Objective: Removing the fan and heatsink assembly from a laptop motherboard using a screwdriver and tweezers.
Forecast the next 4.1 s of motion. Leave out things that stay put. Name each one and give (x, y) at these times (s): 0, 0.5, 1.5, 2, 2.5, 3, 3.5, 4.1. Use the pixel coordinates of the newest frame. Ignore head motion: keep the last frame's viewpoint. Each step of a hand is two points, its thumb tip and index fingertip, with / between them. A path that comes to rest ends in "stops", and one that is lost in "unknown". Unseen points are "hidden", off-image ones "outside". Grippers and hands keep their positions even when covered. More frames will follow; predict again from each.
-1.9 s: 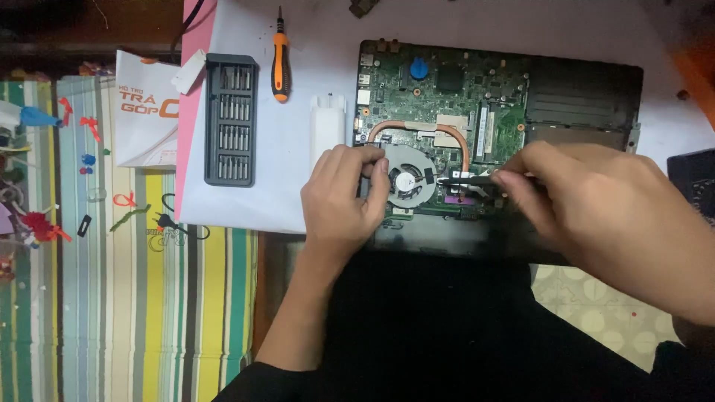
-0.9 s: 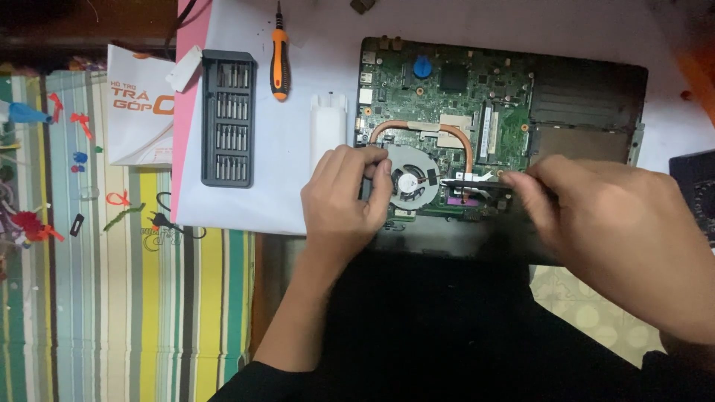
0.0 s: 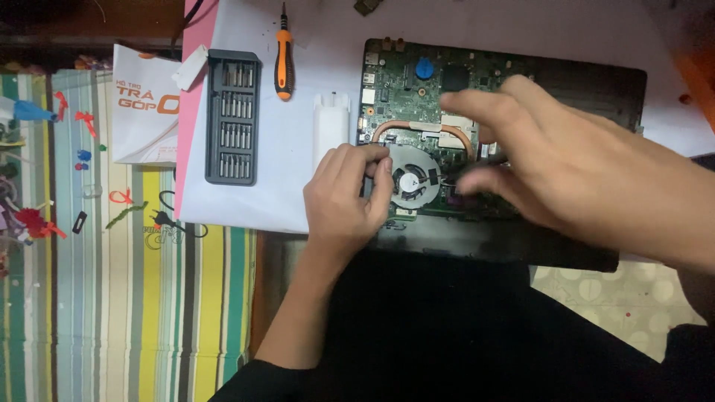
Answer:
slim dark gray precision screwdriver: (487, 165) (481, 172) (484, 174) (481, 174) (493, 174) (496, 174) (494, 171) (509, 114)
right hand: (466, 191)/(451, 100) (490, 183)/(457, 137) (514, 188)/(450, 139) (473, 199)/(456, 143) (537, 180)/(472, 129) (485, 212)/(486, 143) (507, 186)/(484, 141) (502, 114)/(520, 98)

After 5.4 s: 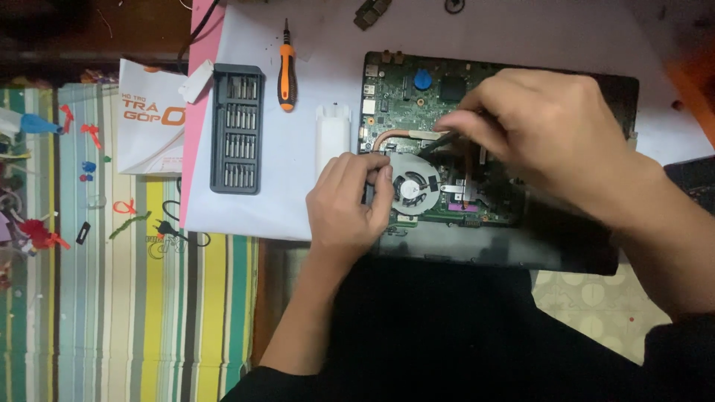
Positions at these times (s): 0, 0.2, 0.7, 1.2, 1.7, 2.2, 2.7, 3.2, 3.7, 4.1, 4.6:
slim dark gray precision screwdriver: (460, 132) (462, 125) (467, 125) (454, 132) (456, 125) (461, 123) (462, 119) (478, 123) (542, 105) (541, 103) (524, 106)
right hand: (440, 130)/(472, 118) (451, 119)/(483, 107) (459, 113)/(492, 104) (452, 141)/(489, 119) (456, 167)/(446, 104) (486, 145)/(454, 96) (483, 136)/(448, 87) (488, 135)/(495, 109) (552, 96)/(561, 87) (555, 95)/(565, 83) (532, 97)/(592, 106)

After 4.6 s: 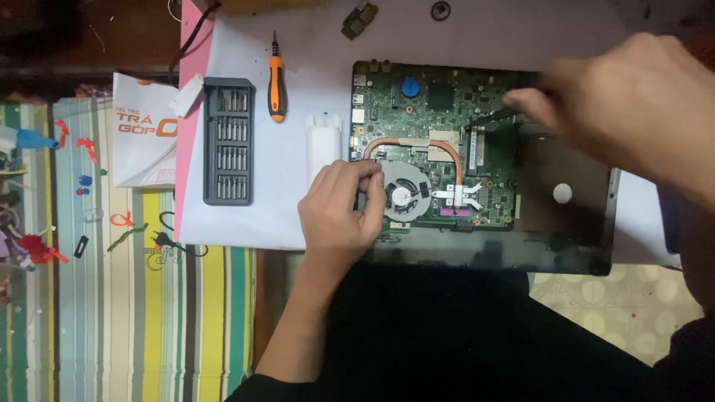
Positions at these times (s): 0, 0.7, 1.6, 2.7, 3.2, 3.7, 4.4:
slim dark gray precision screwdriver: (508, 112) (498, 108) (505, 106) (382, 139) (380, 140) (384, 137) (356, 147)
left hand: (374, 175)/(378, 176) (373, 176)/(378, 175) (373, 178)/(378, 176) (342, 224)/(334, 213) (339, 221)/(333, 211) (339, 220)/(333, 210) (341, 216)/(334, 210)
right hand: (516, 103)/(575, 110) (506, 94)/(511, 59) (533, 113)/(505, 86) (388, 138)/(398, 121) (387, 132)/(423, 124) (390, 129)/(421, 121) (345, 118)/(415, 127)

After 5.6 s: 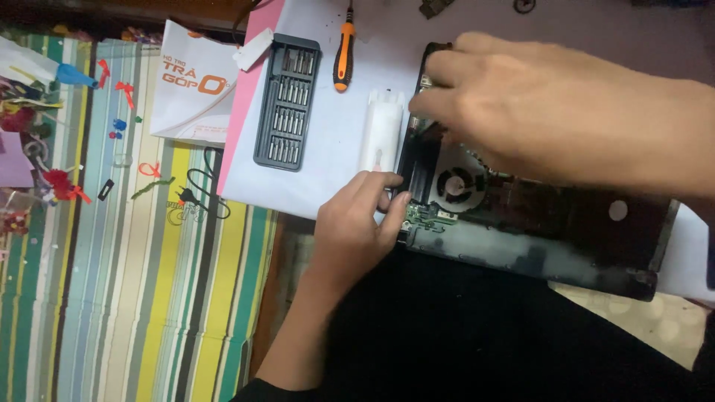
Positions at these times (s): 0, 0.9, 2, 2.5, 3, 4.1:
slim dark gray precision screwdriver: (425, 126) (454, 111) (449, 113) (465, 122) (481, 202) hidden
left hand: (404, 195)/(399, 186) (377, 193)/(371, 172) (377, 194)/(369, 165) (376, 192)/(369, 169) (376, 193)/(374, 177) (376, 195)/(376, 179)
right hand: (471, 124)/(444, 121) (510, 103)/(490, 86) (485, 116)/(454, 80) (471, 113)/(497, 93) (493, 212)/(501, 198) (513, 227)/(484, 228)

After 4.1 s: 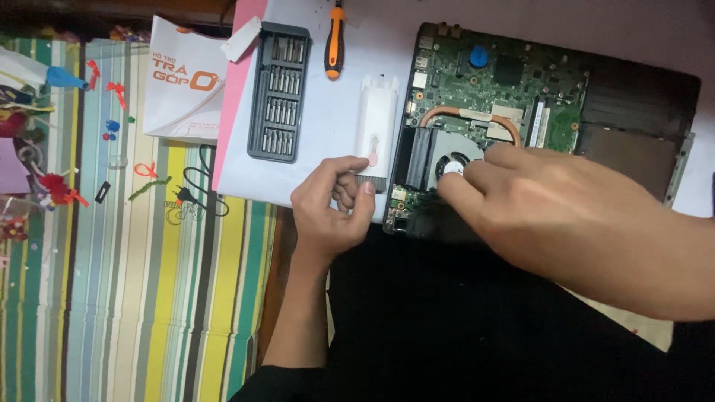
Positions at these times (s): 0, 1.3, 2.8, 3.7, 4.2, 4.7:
slim dark gray precision screwdriver: hidden (451, 190) (582, 215) (480, 106) (476, 104) (474, 103)
left hand: (368, 181)/(367, 165) (368, 180)/(367, 167) (509, 257)/(504, 190) (388, 196)/(395, 181) (370, 186)/(375, 176) (372, 186)/(376, 174)
right hand: (508, 207)/(479, 209) (480, 230)/(451, 177) (609, 223)/(601, 196) (482, 109)/(492, 97) stops

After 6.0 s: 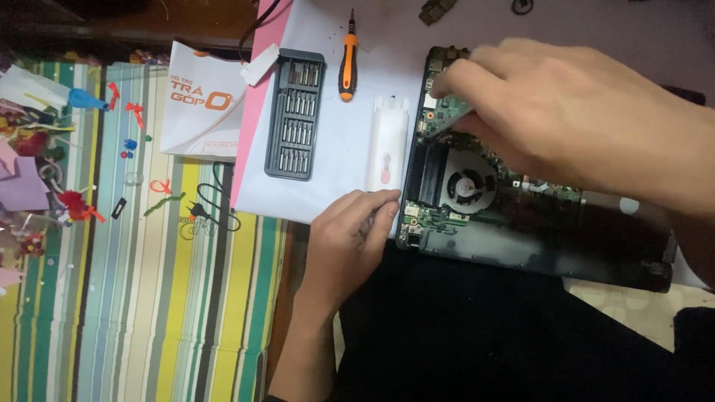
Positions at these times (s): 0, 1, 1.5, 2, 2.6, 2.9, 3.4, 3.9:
slim dark gray precision screwdriver: (451, 117) (456, 127) (460, 129) (461, 128) (464, 126) (462, 127) stops
left hand: (395, 208)/(398, 196) (399, 205)/(407, 194) (404, 204)/(409, 192) (403, 206)/(409, 192) (407, 206)/(411, 194) (410, 202)/(417, 190) (406, 202)/(411, 190) (406, 203)/(411, 192)
right hand: (464, 129)/(459, 92) (462, 124)/(498, 103) (468, 119)/(490, 112) (481, 124)/(480, 102) (463, 144)/(484, 105) (471, 160)/(470, 110) (452, 128)/(497, 109) (508, 115)/(481, 118)

